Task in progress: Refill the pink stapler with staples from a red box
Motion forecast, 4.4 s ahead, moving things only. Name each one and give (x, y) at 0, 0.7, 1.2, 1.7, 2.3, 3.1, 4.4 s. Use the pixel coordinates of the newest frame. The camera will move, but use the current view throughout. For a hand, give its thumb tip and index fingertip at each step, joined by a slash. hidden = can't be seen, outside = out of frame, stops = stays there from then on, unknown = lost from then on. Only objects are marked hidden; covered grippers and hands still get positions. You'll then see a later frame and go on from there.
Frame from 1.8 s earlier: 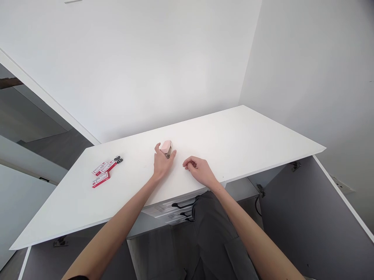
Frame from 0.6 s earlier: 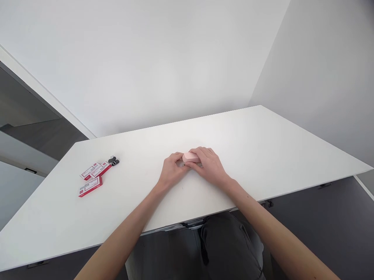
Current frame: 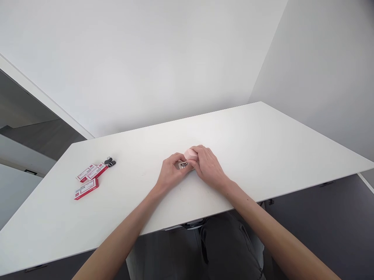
pink stapler: (189, 157) (196, 156) (196, 156) (196, 160) (213, 186) stops
red and white staple box: (87, 189) (87, 189) (87, 189) (87, 189) (87, 189) (107, 191) (186, 191)
left hand: (194, 162)/(189, 165) (196, 164)/(192, 163) (195, 162)/(193, 161) (182, 152)/(184, 155) (149, 179)/(145, 170) (99, 207)/(93, 192) (182, 202)/(181, 188)
right hand: (189, 158)/(188, 153) (202, 148)/(199, 148) (203, 148)/(200, 146) (207, 145)/(201, 143) (223, 162)/(230, 156) (225, 167)/(226, 162) (206, 186)/(202, 185)

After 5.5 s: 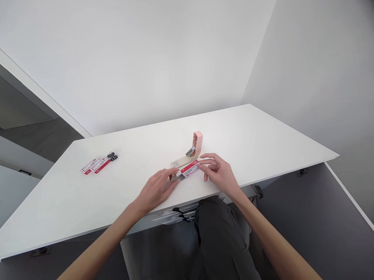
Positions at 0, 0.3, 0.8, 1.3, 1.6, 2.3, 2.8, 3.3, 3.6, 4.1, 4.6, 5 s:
red and white staple box: (188, 169) (187, 172) (181, 169) (172, 171) (175, 168) (185, 160) (181, 165) (177, 168) (176, 172) (170, 171) (98, 178) (97, 176)
left hand: (177, 183)/(178, 172) (178, 184)/(179, 173) (178, 182)/(177, 175) (175, 179)/(169, 179) (172, 177)/(170, 179) (175, 179)/(175, 173) (166, 176)/(171, 175) (165, 169)/(168, 174) (167, 173)/(169, 174) (164, 175)/(163, 181) (90, 179)/(80, 182) (175, 194)/(178, 184)
right hand: (200, 165)/(200, 160) (199, 169)/(197, 166) (191, 165)/(186, 165) (176, 164)/(170, 169) (181, 163)/(175, 167) (191, 157)/(188, 155) (188, 162)/(186, 160) (183, 165)/(183, 165) (180, 168)/(180, 168) (189, 171)/(187, 168) (208, 166)/(207, 167) (210, 165)/(207, 166)

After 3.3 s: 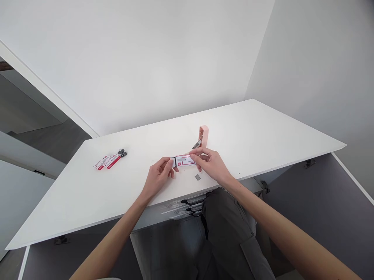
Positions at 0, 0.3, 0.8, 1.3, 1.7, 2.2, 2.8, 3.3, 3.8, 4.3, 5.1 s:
red and white staple box: (185, 160) (183, 164) (178, 163) (111, 172) stops
strip of staples: (198, 177) (198, 177) (198, 177) (198, 177) (198, 177) (196, 171) (191, 141) (188, 139) (195, 142) (196, 144) (195, 145)
left hand: (174, 160)/(176, 165) (176, 164)/(177, 165) (173, 165)/(172, 172) (105, 172)/(95, 175) (184, 183)/(186, 174) (198, 172)/(197, 173) (196, 143)/(192, 139) (191, 139)/(189, 136) (195, 142)/(195, 141) (198, 147)/(196, 146) (196, 147)/(195, 148)
right hand: (191, 155)/(190, 157) (188, 158)/(188, 159) (197, 161)/(194, 159) (215, 156)/(213, 158) (216, 156)/(213, 157) (216, 155)/(213, 156) (215, 154)/(213, 156) (213, 153)/(211, 156) (211, 148)/(210, 149) (204, 148)/(202, 141) (205, 148)/(202, 143)

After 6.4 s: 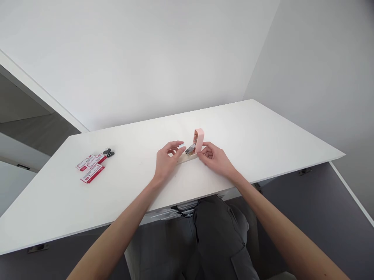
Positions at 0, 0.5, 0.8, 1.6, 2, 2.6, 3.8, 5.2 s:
pink stapler: (195, 146) (195, 145) (195, 146) (195, 146) (194, 146) (195, 147) (184, 156) (198, 151)
red and white staple box: (92, 173) (92, 173) (92, 173) (92, 173) (92, 173) (92, 173) (92, 173) (156, 160)
left hand: (185, 148)/(184, 144) (191, 151)/(190, 150) (190, 151)/(190, 150) (189, 150)/(187, 151) (190, 152)/(187, 152) (190, 153)/(189, 153) (174, 165)/(182, 148) (156, 180)/(158, 164)
right hand: (199, 154)/(197, 148) (198, 155)/(196, 147) (198, 154)/(197, 148) (198, 154)/(196, 149) (198, 154)/(196, 149) (196, 151)/(195, 146) (191, 156)/(194, 158) (196, 162)/(197, 149)

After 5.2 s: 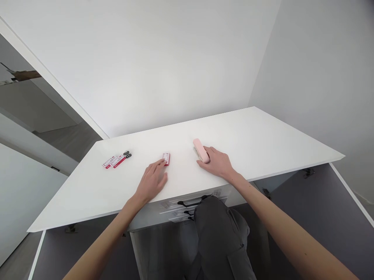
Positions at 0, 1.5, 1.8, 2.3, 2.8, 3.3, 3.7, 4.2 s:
pink stapler: (201, 151) (198, 151) (198, 151) (198, 151) (198, 151) (198, 151) (197, 149) (139, 156)
red and white staple box: (166, 159) (191, 157) (191, 157) (191, 157) (191, 157) (177, 158) (125, 167) (123, 168)
red and white staple box: (119, 161) (118, 160) (124, 163) (165, 164) (176, 160) (169, 160) (119, 167) (117, 168)
left hand: (166, 174)/(168, 162) (122, 166)/(117, 159) (128, 169)/(126, 162) (164, 173)/(166, 162) (177, 168)/(179, 159) (176, 167)/(180, 155) (130, 171)/(127, 163) (128, 172)/(125, 161)
right hand: (200, 160)/(201, 150) (205, 151)/(202, 153) (204, 152)/(202, 153) (204, 152)/(203, 154) (204, 152)/(202, 153) (203, 151)/(202, 153) (193, 157)/(198, 154) (136, 165)/(143, 161)

